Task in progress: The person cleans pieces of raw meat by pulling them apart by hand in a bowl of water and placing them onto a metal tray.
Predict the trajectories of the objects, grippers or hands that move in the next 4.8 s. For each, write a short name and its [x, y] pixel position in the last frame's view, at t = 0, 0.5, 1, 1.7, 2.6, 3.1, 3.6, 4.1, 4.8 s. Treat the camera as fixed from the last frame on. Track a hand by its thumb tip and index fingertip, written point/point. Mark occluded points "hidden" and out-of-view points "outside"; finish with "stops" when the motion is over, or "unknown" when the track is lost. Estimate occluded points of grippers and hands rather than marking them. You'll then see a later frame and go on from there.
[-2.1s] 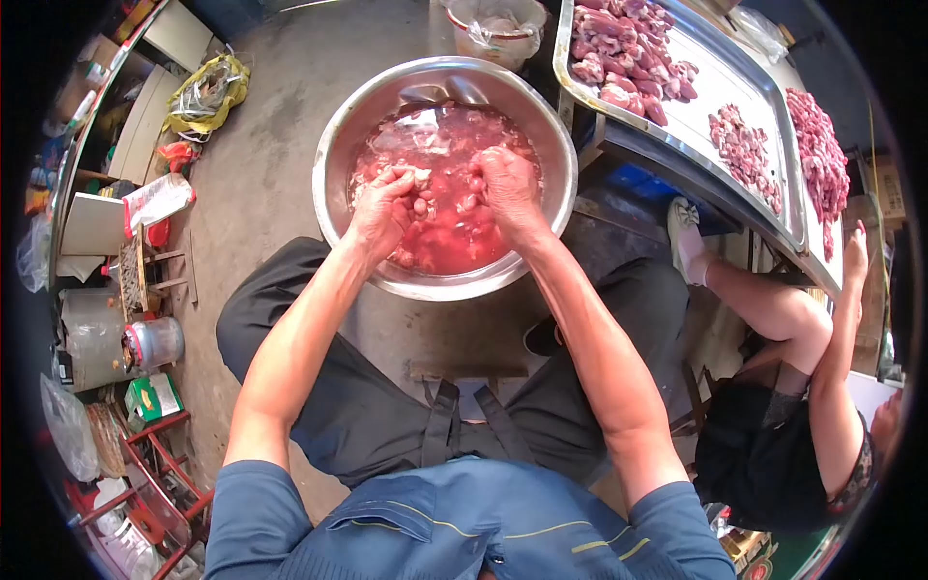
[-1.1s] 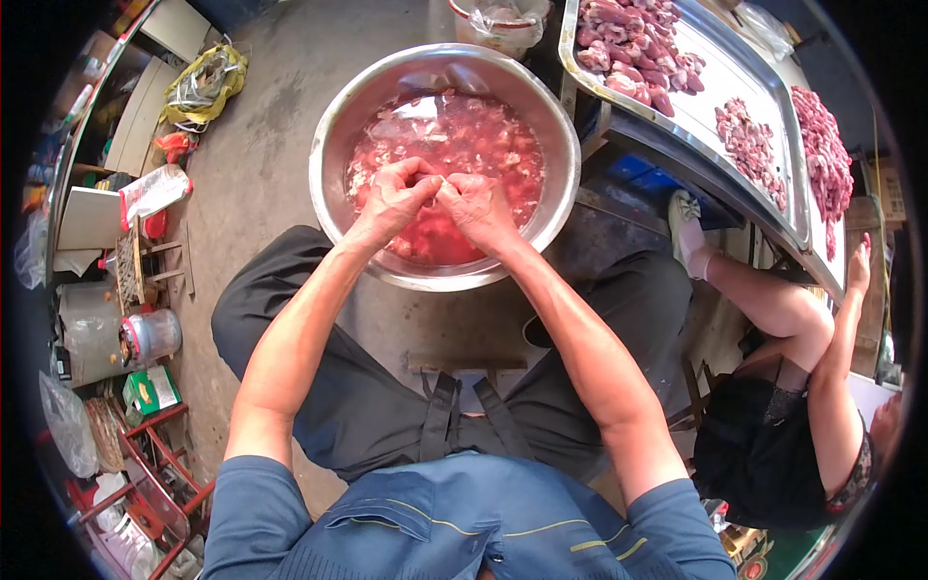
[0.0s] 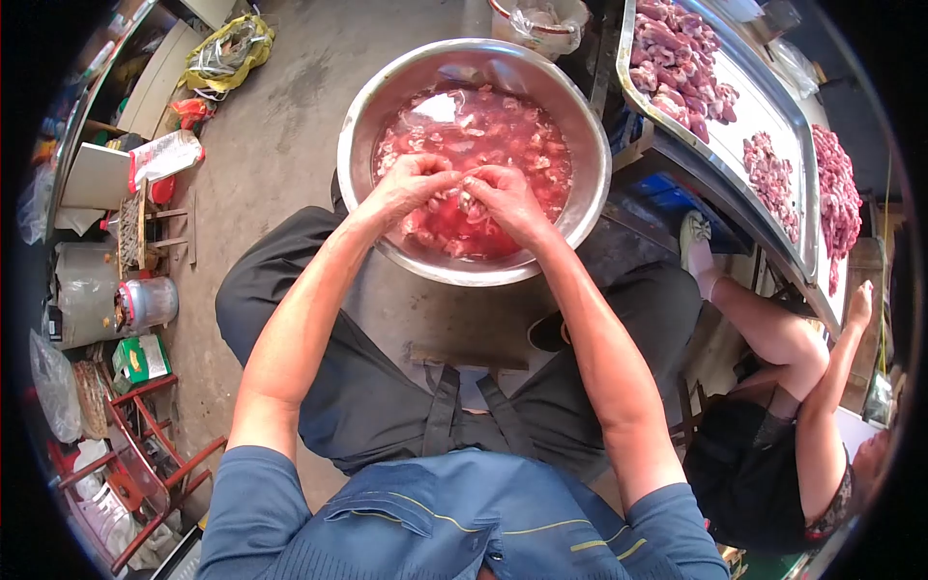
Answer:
handful of raw meat pieces: [441, 186] [454, 186] [449, 181] [452, 182] [455, 185] [455, 184] [458, 178] [445, 177] [455, 180]
small meat scrap: hidden hidden hidden hidden hidden hidden [480, 175] [495, 169] [760, 121]
left hand: [457, 178]/[453, 182] [466, 175]/[462, 178] [462, 170]/[462, 172] [462, 162]/[463, 166] [469, 166]/[465, 175] [469, 176]/[465, 179] [475, 174]/[468, 173] [459, 160]/[457, 161] [467, 162]/[475, 162]
right hand: [467, 184]/[460, 187] [481, 177]/[473, 165] [462, 187]/[469, 188] [475, 174]/[472, 190] [465, 190]/[476, 192] [468, 188]/[475, 198] [483, 183]/[476, 203] [498, 169]/[490, 182] [760, 126]/[752, 100]

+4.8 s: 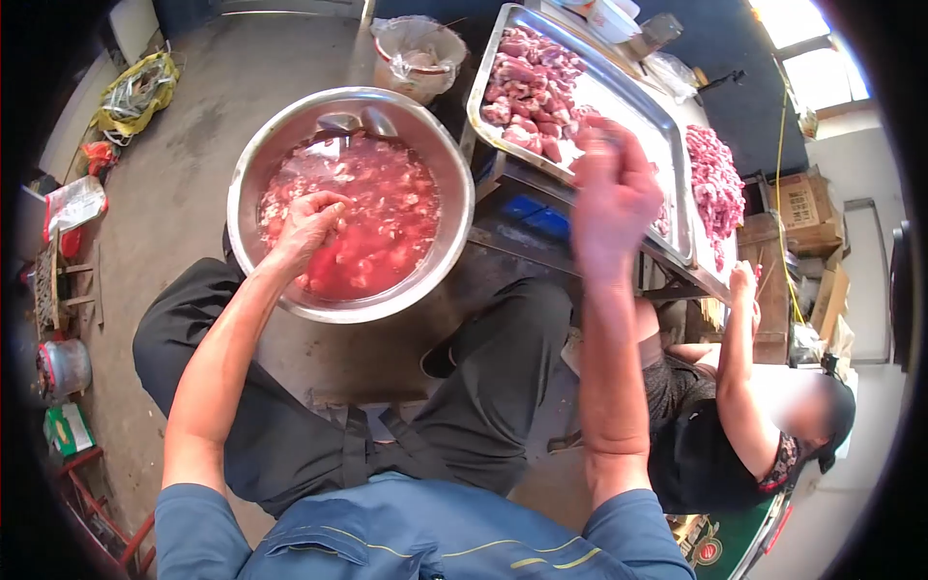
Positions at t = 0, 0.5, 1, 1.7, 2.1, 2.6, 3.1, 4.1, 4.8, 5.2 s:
handful of raw meat pieces: [332, 225] [324, 214] [295, 210] [300, 208] [337, 219] [341, 217] [321, 207] [319, 230] [326, 224] [331, 230]
small meat scrap: [594, 133] [679, 168] hidden hidden hidden hidden hidden hidden hidden hidden
left hand: [341, 207]/[349, 207] [342, 194]/[340, 208] [299, 183]/[304, 187] [315, 196]/[318, 199] [350, 216]/[349, 213] [344, 208]/[347, 209] [328, 187]/[330, 193] [324, 212]/[324, 229] [332, 208]/[332, 209] [341, 211]/[342, 215]
right hand: [594, 138]/[588, 117] [679, 169]/[679, 165] [339, 243]/[338, 233] [344, 211]/[340, 216] [354, 204]/[346, 202] [350, 216]/[350, 216] [365, 219]/[362, 219] [353, 211]/[348, 206] [340, 224]/[342, 207] [341, 226]/[347, 226]

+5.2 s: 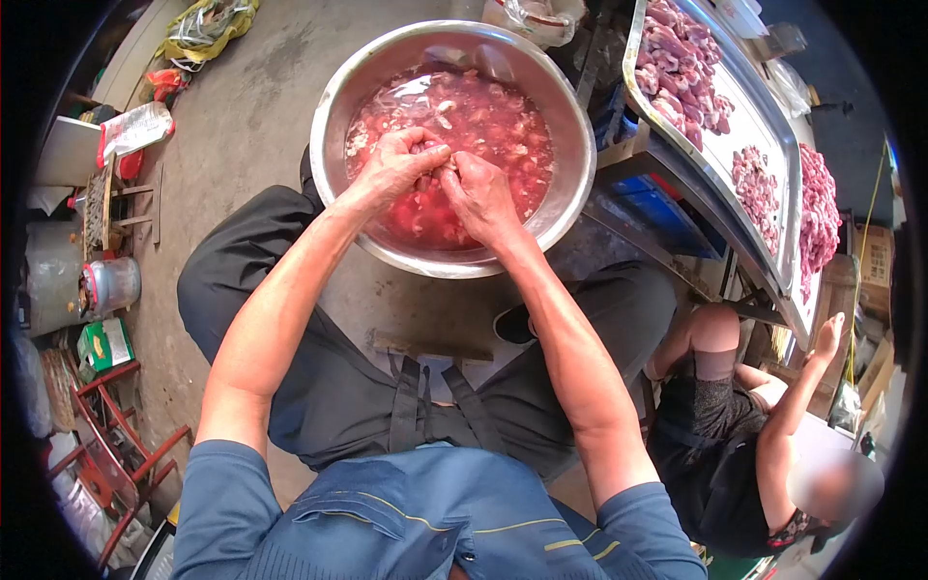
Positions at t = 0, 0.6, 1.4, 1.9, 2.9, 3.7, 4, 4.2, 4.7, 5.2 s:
dark clotted meat scrap: hidden hidden hidden [462, 154] [469, 159] [487, 158] [498, 156] [522, 147] [829, 207] hidden
left hand: [448, 151]/[448, 156] [445, 152]/[445, 155] [422, 130]/[433, 130] [438, 148]/[452, 146] [450, 157]/[450, 168] [438, 145]/[436, 153] [429, 146]/[424, 145] [432, 143]/[428, 141] [436, 156]/[440, 144] [450, 162]/[453, 158]
right hand: [445, 169]/[451, 170] [446, 176]/[456, 179] [464, 158]/[464, 152] [443, 156]/[445, 140] [476, 164]/[481, 160] [491, 162]/[493, 157] [488, 159]/[485, 165] [505, 154]/[504, 155] [818, 204]/[817, 192] [798, 202]/[797, 201]

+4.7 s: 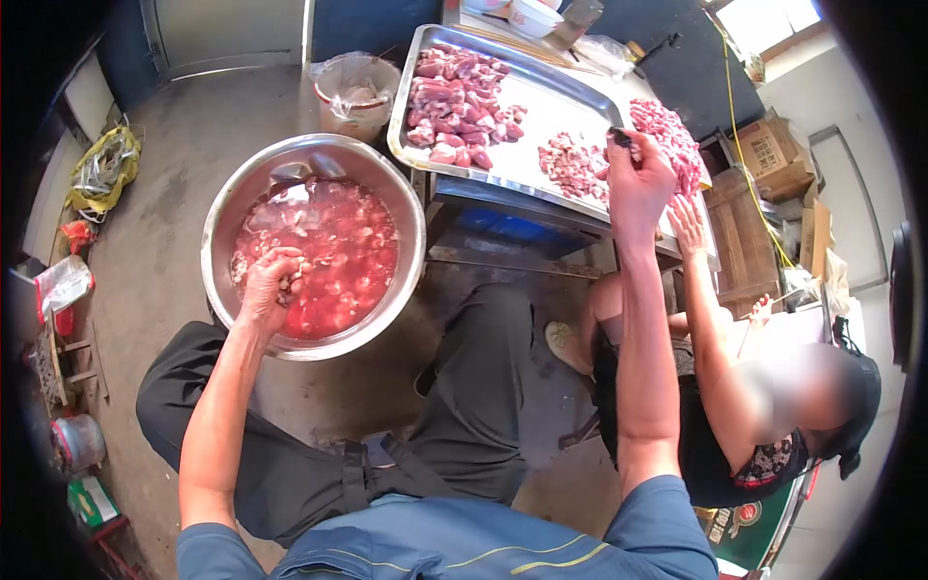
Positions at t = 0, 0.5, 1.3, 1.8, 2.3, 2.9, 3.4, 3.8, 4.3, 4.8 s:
left hand: [293, 263]/[294, 252] [305, 264]/[306, 260] [284, 260]/[284, 250] [315, 269]/[316, 270] [301, 260]/[298, 254] [312, 266]/[313, 266] [307, 267]/[308, 268] [293, 257]/[300, 251] [289, 252]/[298, 251] [299, 253]/[301, 255]
right hand: [608, 144]/[607, 135] [606, 154]/[609, 153] [339, 290]/[339, 283] [314, 253]/[312, 261] [315, 265]/[308, 256] [317, 280]/[326, 278] [315, 279]/[330, 278] [328, 242]/[324, 263] [310, 257]/[306, 249] [304, 256]/[304, 252]

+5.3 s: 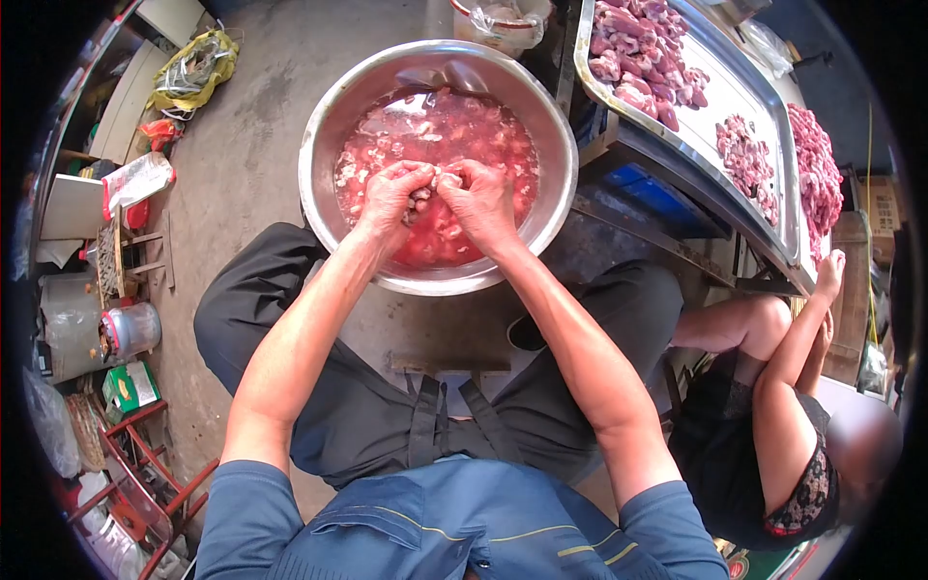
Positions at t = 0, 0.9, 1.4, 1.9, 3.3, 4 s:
handful of raw meat pieces: [418, 199] [411, 190] [442, 140] outside hidden hidden
left hand: [427, 168]/[427, 171] [420, 164]/[421, 166] [456, 94]/[454, 107] outside [433, 193]/[430, 183] [430, 175]/[427, 169]
right hand: [441, 179]/[442, 183] [457, 174]/[450, 172] [453, 176]/[448, 175] [453, 206]/[454, 201] [447, 185]/[435, 169] [434, 193]/[441, 190]

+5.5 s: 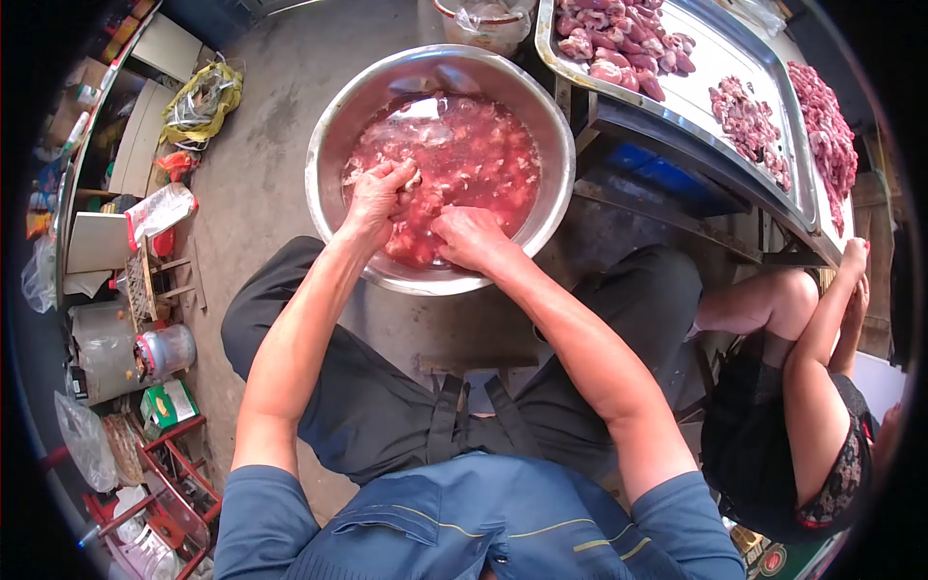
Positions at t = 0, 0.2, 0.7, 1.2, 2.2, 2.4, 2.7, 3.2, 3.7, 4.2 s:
small bunch of raw meat pieces: [407, 183] [415, 192] [415, 199] [435, 189] [429, 201] [426, 204] [426, 203] [419, 185] [418, 205] [412, 197]
left hand: [411, 166]/[408, 176] [418, 186]/[424, 182] [423, 191]/[427, 194] [444, 182]/[445, 184] [437, 179]/[438, 190] [436, 180]/[436, 190] [435, 180]/[438, 188] [422, 174]/[421, 182] [422, 208]/[425, 209] [419, 179]/[423, 186]
right hand: [444, 241]/[445, 234] [445, 247]/[451, 242] [436, 228]/[455, 219] [447, 188]/[450, 191] [442, 199]/[450, 201] [439, 201]/[451, 203] [434, 196]/[448, 204] [463, 166]/[467, 181] [459, 234]/[460, 234] [463, 231]/[462, 232]

